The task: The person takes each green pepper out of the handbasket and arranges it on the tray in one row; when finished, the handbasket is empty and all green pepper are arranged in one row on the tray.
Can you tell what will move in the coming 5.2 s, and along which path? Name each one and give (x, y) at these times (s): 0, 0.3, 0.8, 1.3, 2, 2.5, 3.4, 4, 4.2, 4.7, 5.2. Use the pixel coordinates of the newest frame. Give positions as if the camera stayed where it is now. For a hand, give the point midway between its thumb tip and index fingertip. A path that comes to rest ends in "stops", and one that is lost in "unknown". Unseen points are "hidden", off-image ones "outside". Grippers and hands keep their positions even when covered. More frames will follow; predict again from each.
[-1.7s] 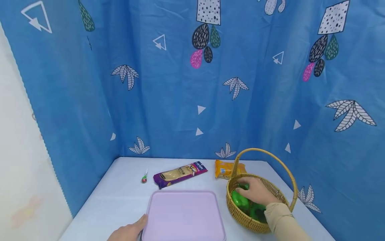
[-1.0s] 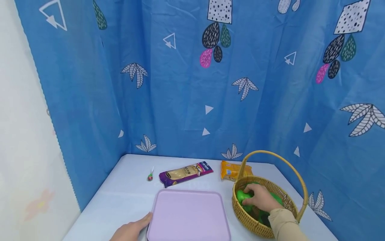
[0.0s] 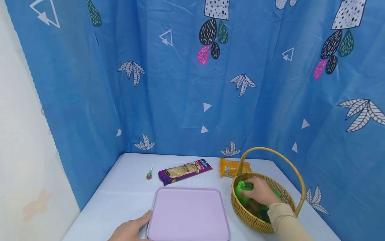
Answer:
green bell pepper: (244, 191) (240, 181) (183, 188) (164, 191) stops
dark green bell pepper: (251, 187) (251, 187) (251, 187) (251, 187) (251, 187) (251, 187) (248, 188) (242, 193) (242, 192) (245, 189) (246, 189)
right hand: (242, 190) (238, 179) (180, 186) (160, 189) (159, 188) (211, 168) (246, 185) (240, 189) (242, 187) (247, 183) (245, 183)

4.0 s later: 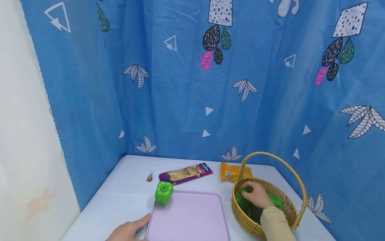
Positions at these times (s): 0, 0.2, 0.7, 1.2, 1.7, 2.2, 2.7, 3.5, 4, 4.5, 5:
dark green bell pepper: (244, 197) (244, 196) (246, 194) (247, 193) (247, 193) (247, 191) (223, 181) (183, 195) stops
right hand: (242, 193) (244, 191) (249, 187) (247, 188) (246, 190) (247, 189) (220, 179) (179, 193) (177, 193) (223, 168) (267, 192)

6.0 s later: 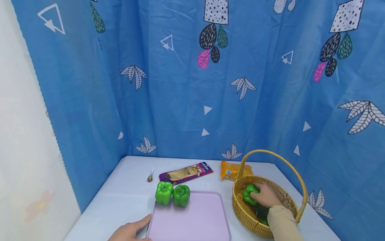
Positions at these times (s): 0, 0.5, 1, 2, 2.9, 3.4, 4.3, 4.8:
green bell pepper: (251, 194) (249, 195) (250, 193) (250, 190) (211, 187) (200, 194) stops
right hand: (254, 190) (252, 191) (254, 186) (248, 186) (210, 184) (197, 192) (199, 190) (243, 180)

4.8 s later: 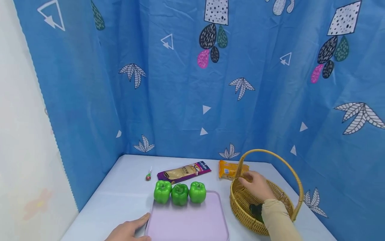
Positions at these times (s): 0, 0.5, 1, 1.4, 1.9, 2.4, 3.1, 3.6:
green bell pepper: hidden hidden hidden (255, 198) (251, 198) (247, 191) (245, 179) (218, 193)
right hand: (241, 179) (256, 201) (256, 201) (257, 186) (255, 192) (247, 186) (242, 177) (214, 193)

